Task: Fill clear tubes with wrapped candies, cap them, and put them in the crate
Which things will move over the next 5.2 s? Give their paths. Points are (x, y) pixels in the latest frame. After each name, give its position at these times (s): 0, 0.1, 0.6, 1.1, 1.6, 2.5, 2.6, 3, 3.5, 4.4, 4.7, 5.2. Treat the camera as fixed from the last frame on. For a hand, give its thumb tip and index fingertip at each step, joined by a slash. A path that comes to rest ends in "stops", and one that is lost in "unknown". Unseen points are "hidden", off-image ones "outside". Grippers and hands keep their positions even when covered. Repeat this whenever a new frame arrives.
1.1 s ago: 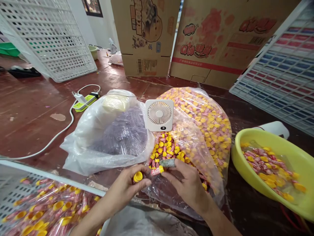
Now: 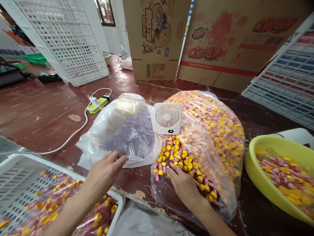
pink candy with yellow cap: hidden hidden (165, 172) (160, 179) (128, 135) (150, 179) (150, 177) (137, 165) (115, 152) (142, 183) (91, 201) hidden
pink candy with yellow cap: hidden hidden hidden hidden hidden (162, 177) (160, 177) (144, 161) (121, 148) (149, 179) (98, 196) hidden
pink candy with yellow cap: hidden hidden hidden hidden hidden hidden hidden hidden (168, 176) (155, 182) (104, 197) hidden
clear plastic tube: hidden hidden (151, 179) (160, 188) (156, 187) (149, 187) (149, 185) hidden hidden hidden hidden hidden
left hand: (120, 163)/(127, 162) (128, 153)/(133, 155) (153, 183)/(158, 174) (171, 188)/(172, 179) (124, 134)/(129, 135) (165, 185)/(162, 186) (166, 182)/(161, 186) (141, 166)/(145, 163) (125, 151)/(127, 148) (160, 187)/(159, 185) (102, 201)/(104, 195) (118, 146)/(125, 147)
right hand: (174, 175)/(168, 174) (177, 175)/(171, 179) (170, 175)/(170, 170) (151, 197)/(157, 175) (173, 170)/(172, 173) (160, 189)/(161, 178) (153, 204)/(159, 175) (161, 185)/(166, 167) (169, 177)/(168, 177) (146, 210)/(152, 181) (166, 177)/(168, 172) (166, 176)/(165, 176)

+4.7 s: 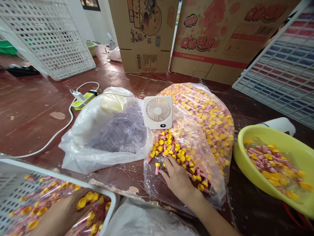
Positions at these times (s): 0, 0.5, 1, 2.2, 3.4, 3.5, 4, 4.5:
pink candy with yellow cap: hidden hidden (157, 160) (123, 143) (139, 179) (140, 179) (128, 187) hidden
pink candy with yellow cap: hidden hidden hidden hidden (154, 175) (154, 174) (140, 182) hidden
clear plastic tube: hidden hidden (138, 174) hidden (139, 187) (140, 186) hidden hidden
left hand: (93, 202)/(96, 195) (107, 145)/(116, 145) (141, 179)/(143, 169) (126, 142)/(122, 138) (155, 181)/(161, 175) (156, 180)/(162, 175) (140, 190)/(142, 184) unknown
right hand: (160, 171)/(161, 167) (160, 170)/(159, 170) (161, 162)/(162, 157) (179, 164)/(178, 167) (159, 171)/(163, 178) (155, 180)/(159, 179) (145, 199)/(150, 172) (176, 165)/(173, 165)

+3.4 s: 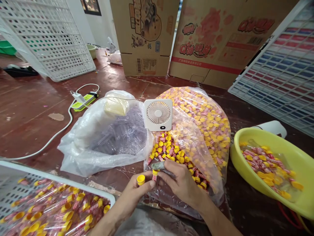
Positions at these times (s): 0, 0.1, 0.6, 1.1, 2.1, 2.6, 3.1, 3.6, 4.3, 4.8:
pink candy with yellow cap: (141, 180) (141, 179) (129, 188) hidden hidden hidden hidden hidden hidden hidden
pink candy with yellow cap: (155, 175) (155, 174) (141, 182) hidden hidden hidden hidden hidden hidden hidden
pink candy with yellow cap: hidden hidden hidden hidden (153, 165) (149, 167) (114, 146) (112, 157) (142, 171) (118, 135)
pink candy with yellow cap: hidden hidden hidden hidden hidden hidden hidden (163, 162) (153, 170) (119, 131)
clear plastic tube: hidden hidden hidden hidden (142, 167) (149, 177) (129, 170) (112, 164) (142, 178) hidden
left hand: (157, 181)/(162, 175) (157, 180)/(163, 176) (141, 190)/(143, 184) unknown
right hand: (160, 171)/(164, 178) (156, 180)/(160, 179) (146, 200)/(150, 173) (176, 166)/(173, 166) (157, 164)/(160, 165) (144, 183)/(148, 165) (174, 160)/(175, 163) (165, 164)/(165, 165) (147, 188)/(152, 168) (179, 164)/(179, 163)

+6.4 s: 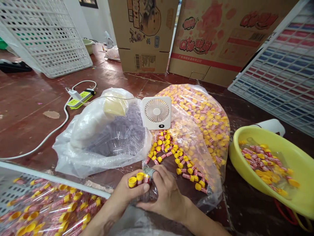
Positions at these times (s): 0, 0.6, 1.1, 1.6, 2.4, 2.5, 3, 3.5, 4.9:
pink candy with yellow cap: hidden hidden (157, 159) (147, 168) (133, 145) (128, 143) (145, 176) (145, 171) (134, 166)
pink candy with yellow cap: hidden hidden hidden hidden hidden hidden (169, 162) (153, 173) (142, 164)
clear plastic tube: hidden hidden (116, 154) (148, 182) hidden hidden hidden hidden hidden
left hand: (151, 186)/(148, 183) (96, 172)/(97, 173) (126, 156)/(123, 154) (152, 176)/(155, 166) (133, 146)/(133, 145) (128, 145)/(129, 143) (153, 183)/(156, 176) (159, 178)/(160, 174) (151, 165)/(153, 161)
right hand: (137, 203)/(146, 176) (155, 163)/(152, 162) (159, 160)/(162, 158) (141, 190)/(146, 165) (185, 171)/(182, 165) (178, 168)/(174, 164) (170, 165)/(171, 162) (147, 191)/(153, 173) (154, 175)/(161, 171)

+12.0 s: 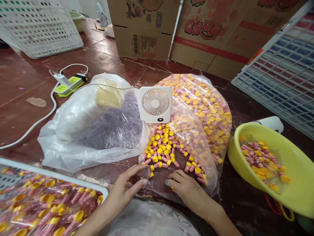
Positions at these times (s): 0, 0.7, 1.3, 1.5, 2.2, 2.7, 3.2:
pink candy with yellow cap: hidden (156, 170) (118, 134) (117, 138) (147, 169) (114, 139) (101, 140)
pink candy with yellow cap: hidden hidden hidden hidden (158, 168) (120, 134) (109, 133)
clear plastic tube: (144, 174) (155, 180) hidden hidden hidden hidden hidden
left hand: (146, 179)/(149, 167) (161, 174)/(160, 175) (115, 134)/(122, 134) (123, 138)/(126, 134) (163, 171)/(160, 174) (118, 141)/(118, 141) (122, 138)/(119, 132)
right hand: (172, 185)/(169, 188) (151, 189)/(156, 165) (176, 163)/(176, 166) (170, 164)/(167, 163) (152, 185)/(156, 164) (177, 162)/(180, 156) (171, 162)/(170, 162)

